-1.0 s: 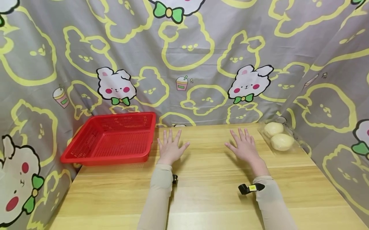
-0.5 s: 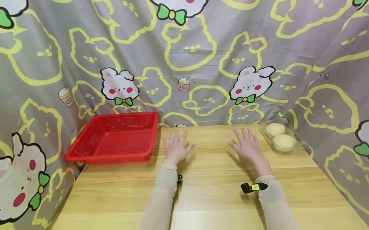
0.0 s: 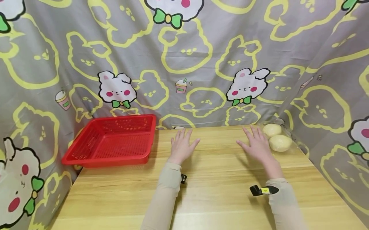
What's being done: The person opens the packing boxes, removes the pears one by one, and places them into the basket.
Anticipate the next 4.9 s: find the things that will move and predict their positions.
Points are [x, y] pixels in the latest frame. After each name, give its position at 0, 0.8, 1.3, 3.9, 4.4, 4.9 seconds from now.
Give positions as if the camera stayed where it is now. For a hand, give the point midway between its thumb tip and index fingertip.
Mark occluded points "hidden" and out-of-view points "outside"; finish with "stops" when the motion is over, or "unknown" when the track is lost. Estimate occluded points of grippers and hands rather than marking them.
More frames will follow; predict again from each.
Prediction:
clear plastic clamshell box of pears: [277, 137] [277, 137] [277, 137] [261, 140] [257, 142] [253, 142]
left hand: [196, 134] [219, 133] [229, 133] [242, 131] [240, 132] [237, 136]
right hand: [241, 134] [289, 133] [307, 139] [283, 141] [278, 142] [274, 142]

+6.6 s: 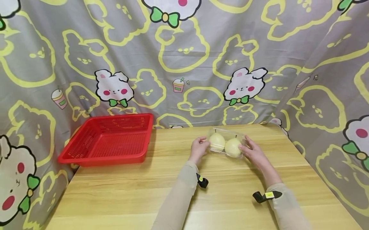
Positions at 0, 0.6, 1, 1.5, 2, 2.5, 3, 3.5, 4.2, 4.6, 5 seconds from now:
clear plastic clamshell box of pears: [225, 143] [215, 145] [207, 148] [200, 151] [197, 153] stops
left hand: [210, 141] [199, 144] [190, 149] [183, 153] [180, 156] [180, 154] [180, 155] [179, 153] [199, 156] [208, 161] [210, 162]
right hand: [245, 141] [233, 142] [225, 144] [218, 146] [214, 147] [215, 147] [218, 149] [224, 153] [222, 162] stops

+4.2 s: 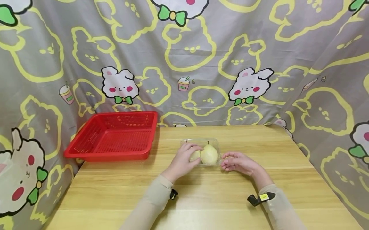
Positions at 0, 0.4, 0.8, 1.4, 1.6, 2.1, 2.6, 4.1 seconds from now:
left hand: [203, 155] [211, 161] [213, 161] [213, 165] [214, 166] stops

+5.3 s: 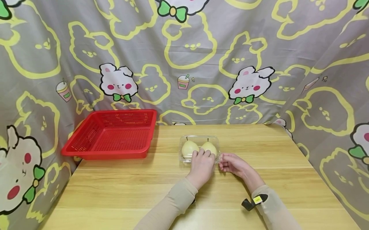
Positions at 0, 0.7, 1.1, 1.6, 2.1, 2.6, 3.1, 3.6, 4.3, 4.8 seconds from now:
left hand: [214, 163] [216, 162] [214, 158] [215, 161] [210, 161] [201, 160] [187, 152] [179, 150] [178, 154] [179, 156]
right hand: [222, 162] [221, 161] [221, 162] [222, 162] [222, 161] [223, 161] [227, 157] [227, 152] [212, 150] [191, 151]

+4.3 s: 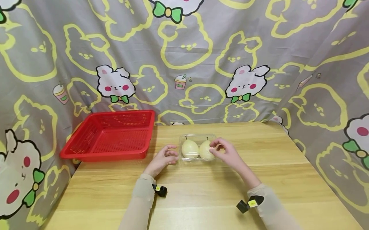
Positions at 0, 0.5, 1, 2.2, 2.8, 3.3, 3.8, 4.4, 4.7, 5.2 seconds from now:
left hand: [177, 153] [179, 155] [180, 160] [180, 161] [182, 160] [183, 159] [186, 163] stops
right hand: [211, 149] [190, 150] [189, 156] [191, 158] [192, 158] [194, 157] [198, 149] [198, 154] [196, 153] [198, 150]

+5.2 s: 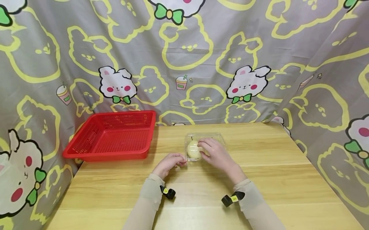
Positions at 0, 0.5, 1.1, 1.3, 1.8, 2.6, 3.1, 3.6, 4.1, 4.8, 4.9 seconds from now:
right hand: [199, 150] [205, 146] [211, 142] [213, 141] [218, 138] [222, 133] [223, 127] [225, 120] [225, 117] [223, 119] [223, 119]

